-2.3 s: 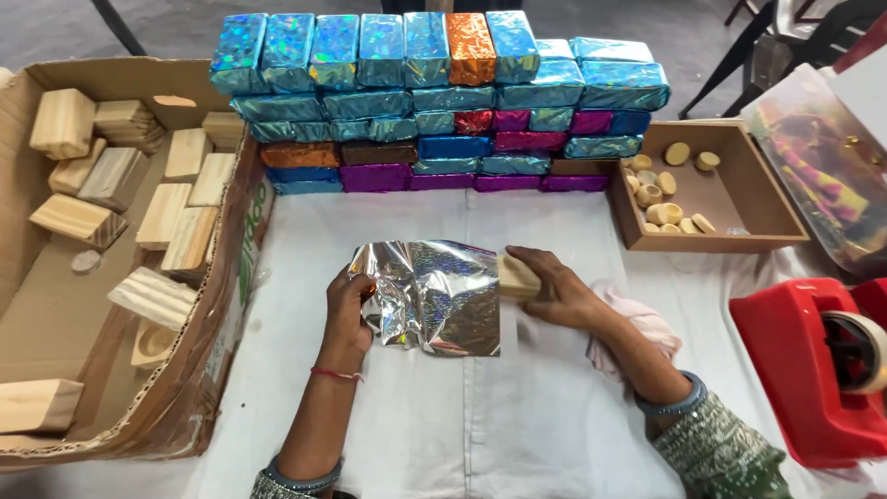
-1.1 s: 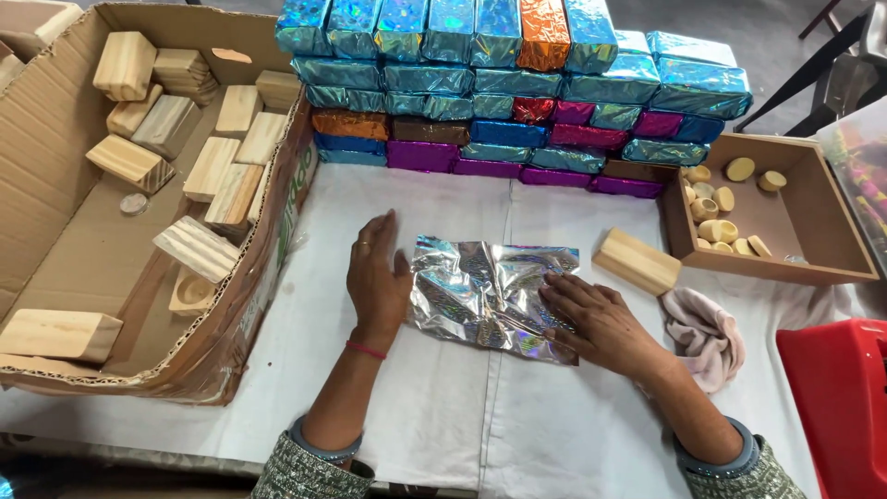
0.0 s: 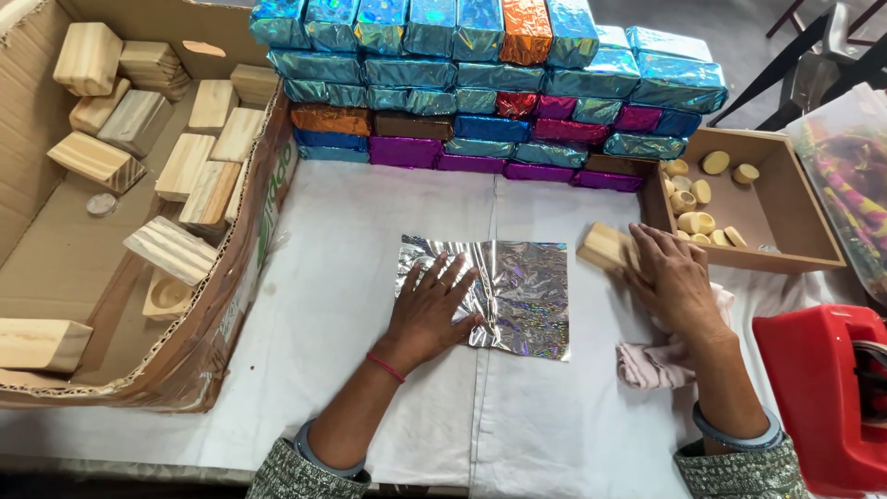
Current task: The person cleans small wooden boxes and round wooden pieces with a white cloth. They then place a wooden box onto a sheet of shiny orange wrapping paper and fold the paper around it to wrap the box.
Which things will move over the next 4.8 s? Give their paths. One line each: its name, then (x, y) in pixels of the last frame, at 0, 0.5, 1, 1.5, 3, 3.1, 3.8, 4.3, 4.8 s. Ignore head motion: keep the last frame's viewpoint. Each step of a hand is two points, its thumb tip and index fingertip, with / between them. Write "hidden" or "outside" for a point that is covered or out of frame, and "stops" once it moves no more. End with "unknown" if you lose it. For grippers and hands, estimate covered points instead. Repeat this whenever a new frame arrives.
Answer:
orange and silver foil wrapping sheet: (485, 297) (482, 296) (482, 295) (485, 300) (490, 312) (495, 311) (494, 308) (492, 311) (490, 320)
small wooden box: (613, 251) (606, 255) (606, 259) (491, 276) (497, 283) (497, 283) (502, 280) (501, 283) (504, 293)
left hand: (483, 318)/(473, 269) (480, 317)/(471, 270) (480, 316)/(470, 269) (483, 322)/(464, 269) (462, 274)/(454, 235) (444, 257)/(442, 226) (498, 280)/(485, 253) (493, 280)/(487, 265) (487, 302)/(494, 277)
right hand: (620, 274)/(634, 225) (603, 277)/(624, 236) (598, 278)/(626, 242) (496, 296)/(496, 247) (546, 258)/(556, 227) (544, 263)/(553, 228) (548, 270)/(547, 249) (546, 269)/(544, 231) (551, 288)/(545, 279)

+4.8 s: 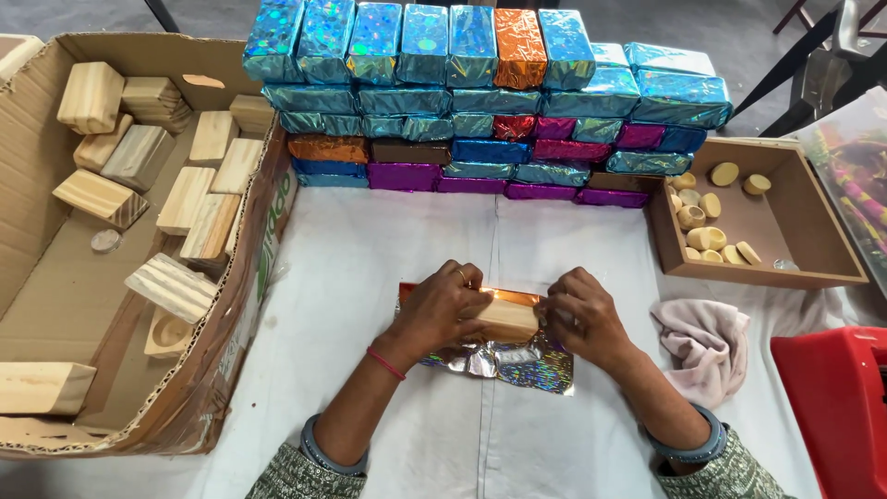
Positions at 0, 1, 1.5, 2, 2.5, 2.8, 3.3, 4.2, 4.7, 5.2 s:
orange and silver foil wrapping sheet: (488, 347) (482, 338) (495, 305) (488, 314) (487, 316) (486, 318) (477, 313) (471, 309) stops
small wooden box: (502, 319) (497, 321) (493, 318) (495, 303) (499, 306) (500, 305) (489, 301) (489, 296) stops
left hand: (484, 328)/(490, 303) (483, 329)/(482, 304) (499, 321)/(479, 315) (469, 316)/(482, 313) (470, 309)/(472, 313) (469, 308)/(472, 313) (452, 348)/(427, 318) (430, 272)/(404, 264) (404, 317)/(398, 311) (410, 340)/(395, 320)
right hand: (550, 312)/(544, 304) (497, 403)/(496, 376) (501, 337)/(507, 323) (518, 315)/(520, 313) (517, 308)/(522, 287) (503, 319)/(509, 285) (501, 308)/(504, 292) stops

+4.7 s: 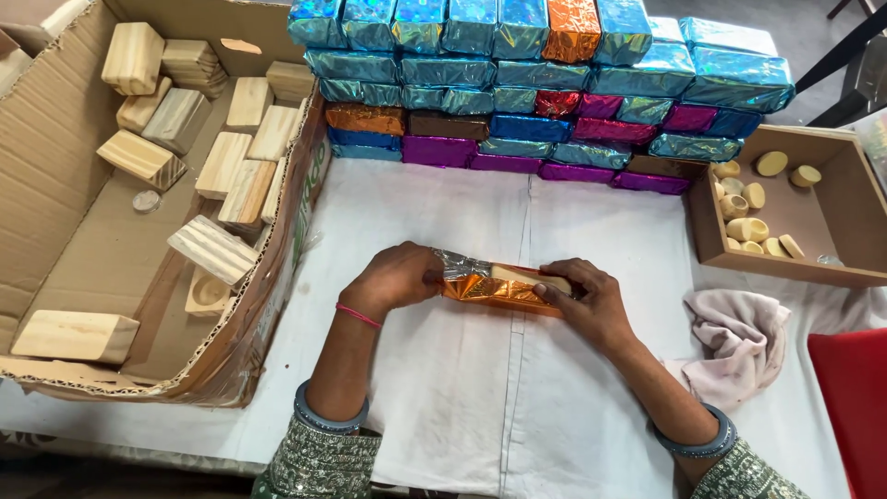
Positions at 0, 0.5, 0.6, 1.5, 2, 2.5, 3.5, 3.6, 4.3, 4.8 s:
orange and silver foil wrapping sheet: (496, 287) (498, 286) (500, 285) (521, 294) (533, 297) stops
small wooden box: (527, 280) (529, 278) (529, 278) (530, 278) (539, 285) stops
left hand: (437, 293)/(431, 286) (442, 316)/(427, 295) (435, 293)/(429, 283) (510, 280)/(512, 241) (526, 292)/(530, 282) stops
right hand: (538, 291)/(541, 275) (539, 291)/(543, 275) (539, 290)/(544, 274) (540, 291)/(546, 275) (552, 300)/(555, 279) (616, 293)/(614, 272) (565, 301)/(563, 287) (567, 301)/(566, 289) (575, 294)/(574, 278) (637, 284)/(638, 268)

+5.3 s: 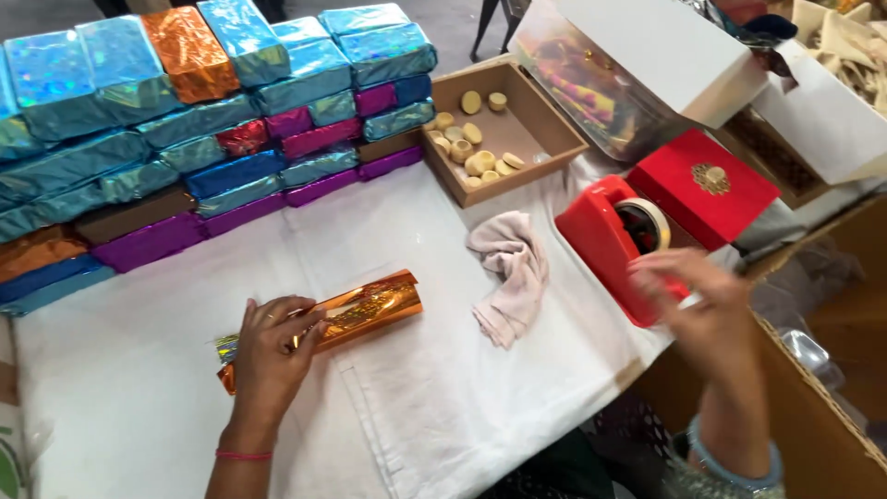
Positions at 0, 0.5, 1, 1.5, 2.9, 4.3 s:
small wooden box: (337, 310) (336, 313) (338, 312) (336, 313) (319, 314) (324, 312)
strip of clear tape: hidden hidden (690, 257) (704, 286) (321, 305) (320, 303)
right hand: (637, 277)/(637, 263) (692, 267)/(683, 266) (708, 269)/(703, 267) (722, 298)/(715, 300) (328, 298)/(336, 300) (340, 304)/(348, 290)

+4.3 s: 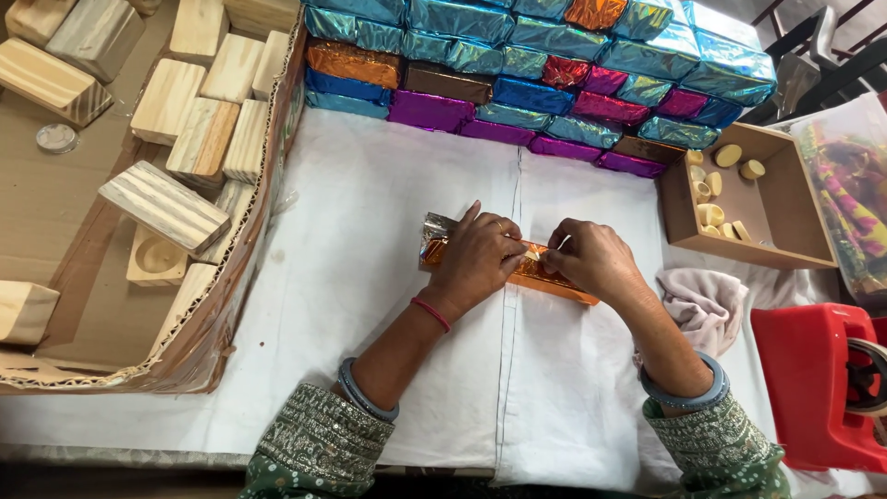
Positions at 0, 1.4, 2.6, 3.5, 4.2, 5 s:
small wooden box: (531, 256) (522, 246) (502, 241) hidden (500, 247) (498, 244)
left hand: (522, 258)/(523, 255) (466, 256)/(456, 179) (449, 239)/(445, 207) (454, 236)/(453, 194) (436, 223)/(442, 217) (432, 226)/(429, 224)
right hand: (548, 258)/(557, 252) (545, 250)/(551, 232) (489, 248)/(488, 238) (489, 251)/(485, 240) (482, 256)/(482, 240) (485, 263)/(487, 236)

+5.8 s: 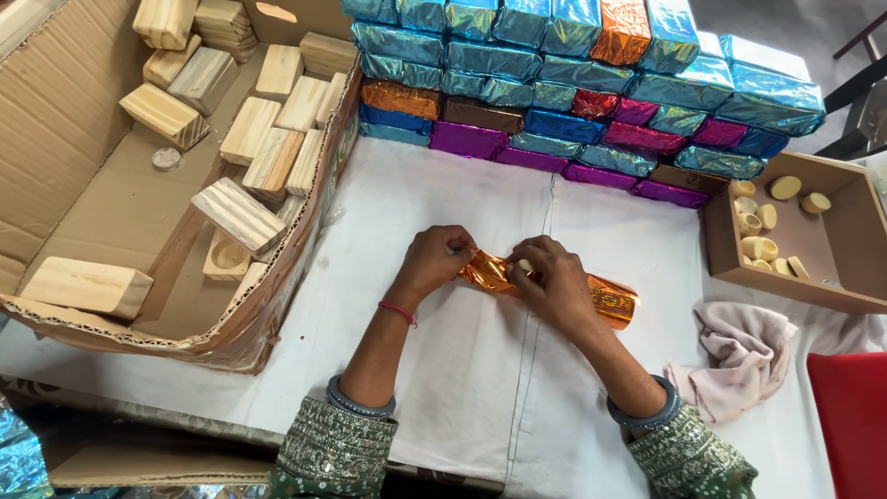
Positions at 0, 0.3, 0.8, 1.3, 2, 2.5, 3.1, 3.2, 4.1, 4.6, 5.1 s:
orange and silver foil wrapping sheet: (541, 286) (541, 285) (547, 280) (560, 286) (568, 293) (561, 292) stops
left hand: (475, 251)/(473, 252) (471, 252)/(475, 249) (490, 243)/(499, 235) (535, 247)/(552, 223) (554, 258)/(555, 223) (542, 242)/(540, 217) (531, 271)/(534, 242) (535, 275)/(536, 241) (530, 268)/(535, 243) (531, 278)/(543, 245) (531, 277)/(539, 242)
right hand: (510, 268)/(511, 262) (512, 264)/(512, 257) (534, 288)/(541, 245) (540, 295)/(548, 249) (558, 270)/(549, 257) (552, 266)/(548, 255) (557, 265)/(554, 256) (560, 267)/(557, 254) (556, 275)/(551, 271) (584, 278)/(581, 274) (552, 282)/(564, 264)

